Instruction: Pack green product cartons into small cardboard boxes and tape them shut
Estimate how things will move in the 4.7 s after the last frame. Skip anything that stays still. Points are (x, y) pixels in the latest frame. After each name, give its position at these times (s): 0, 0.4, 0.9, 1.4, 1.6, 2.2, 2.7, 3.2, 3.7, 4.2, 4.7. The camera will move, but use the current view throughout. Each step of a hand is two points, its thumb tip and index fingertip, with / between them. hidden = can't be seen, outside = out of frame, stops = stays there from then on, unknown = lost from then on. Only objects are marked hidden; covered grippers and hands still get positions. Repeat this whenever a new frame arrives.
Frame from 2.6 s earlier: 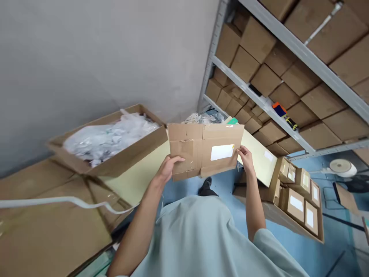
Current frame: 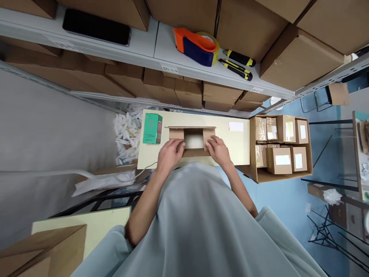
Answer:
small brown cardboard box with white label: (193, 141) (197, 142) (195, 142) (195, 142) (192, 143) (184, 150) stops
orange and blue tape dispenser: (196, 47) (196, 47) (196, 47) (196, 47) (196, 47) (183, 36) (183, 49) (185, 123) (190, 136) (194, 141) (195, 143)
left hand: (183, 144)/(184, 141) (183, 137)/(183, 132) (185, 137)/(184, 138) (191, 137)/(187, 135) (186, 138)/(184, 136) (183, 56)/(188, 58) (169, 91)/(175, 93) (179, 140)/(181, 135) (165, 138)/(165, 127) (177, 137)/(181, 137) (174, 148)/(180, 149)
right hand: (207, 143)/(206, 142) (217, 132)/(219, 134) (215, 132)/(217, 132) (212, 135)/(220, 129) (211, 135)/(217, 128) (195, 51)/(199, 38) (190, 65)/(193, 54) (180, 135)/(184, 127) (180, 148)/(184, 139) (193, 153)/(194, 144) (196, 157)/(198, 152)

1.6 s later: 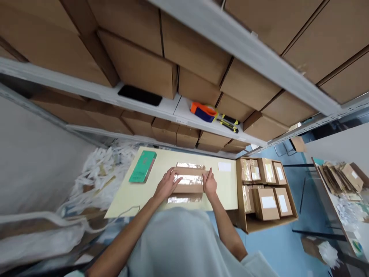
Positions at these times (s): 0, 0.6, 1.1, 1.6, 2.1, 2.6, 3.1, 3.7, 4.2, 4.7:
small brown cardboard box with white label: (189, 182) (183, 188) stops
orange and blue tape dispenser: (204, 112) (197, 108) (196, 114) (190, 162) (192, 174) (196, 178) (196, 180) (198, 188) (192, 179) (185, 180)
left hand: (180, 177)/(179, 176) (198, 120)/(200, 121) (182, 139)/(187, 140) (182, 177)/(183, 173) (177, 175)/(176, 165) (188, 173)/(189, 174) (184, 183)/(187, 185) (167, 185)/(169, 187) (173, 180)/(172, 182) (170, 178)/(169, 184)
right hand: (204, 174)/(210, 168) (203, 116)/(206, 109) (198, 122)/(201, 117) (185, 172)/(186, 166) (185, 184)/(185, 176) (192, 190)/(192, 182) (193, 195)/(195, 190) (199, 198)/(205, 196) (191, 186)/(199, 184) (183, 187)/(193, 184)

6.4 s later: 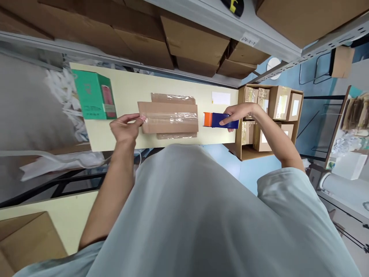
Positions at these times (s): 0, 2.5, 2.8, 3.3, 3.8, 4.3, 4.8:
small brown cardboard box with white label: (171, 118) (171, 118) (171, 118) (175, 114) (175, 117) (174, 113) (172, 107)
orange and blue tape dispenser: (221, 120) hidden outside stops

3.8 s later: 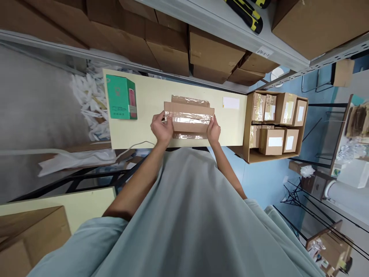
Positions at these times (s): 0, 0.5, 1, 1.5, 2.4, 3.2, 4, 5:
small brown cardboard box with white label: (189, 119) (189, 115) (186, 110) (179, 107) (181, 112) (177, 115) (173, 118) (92, 226)
left hand: (172, 114)/(167, 111) (163, 115)/(163, 108) (159, 130)/(161, 124) (139, 99)/(152, 100) (178, 127)/(181, 121) unknown
right hand: (212, 118)/(213, 114) (211, 114)/(214, 114) (198, 130)/(205, 129) (211, 112)/(208, 111) (191, 125)/(188, 121) (197, 127)/(202, 121) (198, 125)/(209, 121) (121, 192)/(118, 177)

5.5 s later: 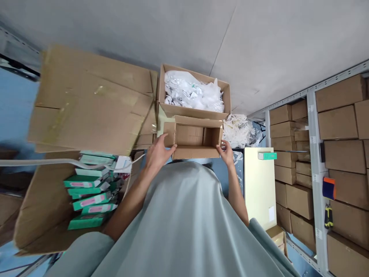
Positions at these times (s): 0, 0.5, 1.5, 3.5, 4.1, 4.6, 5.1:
small brown cardboard box with white label: (195, 138) (191, 131) (195, 128) stops
white foam padding piece: hidden (211, 96) (207, 96) (186, 127) (196, 121) stops
left hand: (175, 145)/(168, 134) (173, 134)/(165, 126) (205, 108)/(201, 90) (188, 132)/(189, 128) (189, 105)/(189, 102) (207, 109)/(208, 95) (209, 111)/(208, 94)
right hand: (217, 146)/(221, 142) (213, 137)/(216, 137) (212, 93)/(210, 97) (188, 130)/(186, 131) (203, 113)/(201, 111) (212, 109)/(210, 105) (219, 100)/(218, 99)

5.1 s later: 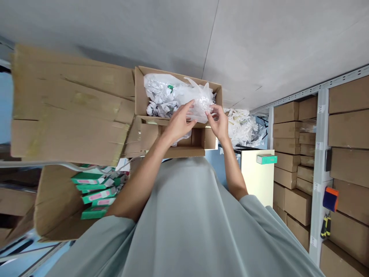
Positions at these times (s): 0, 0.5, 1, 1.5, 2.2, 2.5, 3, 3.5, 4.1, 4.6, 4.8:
small brown cardboard box with white label: (186, 139) (186, 139) (186, 139) (186, 139) (186, 139) (180, 138) (197, 152) (237, 173) (261, 190) stops
white foam padding piece: (183, 136) (183, 136) (183, 136) (183, 136) (183, 136) (183, 136) (184, 148) (237, 167) (260, 180) (259, 181) (257, 181)
white foam padding strip: (193, 104) (189, 108) (157, 98) (186, 133) (189, 139) (189, 139) (201, 153) (237, 176) (261, 192) (264, 193) (264, 194)
left hand: (196, 121)/(195, 101) (193, 120)/(187, 98) (157, 100)/(160, 92) (176, 133)/(182, 136) (173, 141)/(174, 134) (163, 142)/(155, 132) (176, 150)/(174, 141) (229, 164)/(231, 156) (258, 179)/(261, 174) (261, 167)/(263, 157) (261, 166)/(262, 157)
right hand: (205, 111)/(206, 108) (206, 114)/(208, 111) (219, 103)/(222, 104) (209, 108)/(210, 103) (217, 124)/(217, 117) (204, 144)/(211, 140) (212, 161)/(218, 161) (243, 188)/(243, 191) (262, 204)/(261, 208) (267, 212)/(264, 214) (269, 215)/(267, 216)

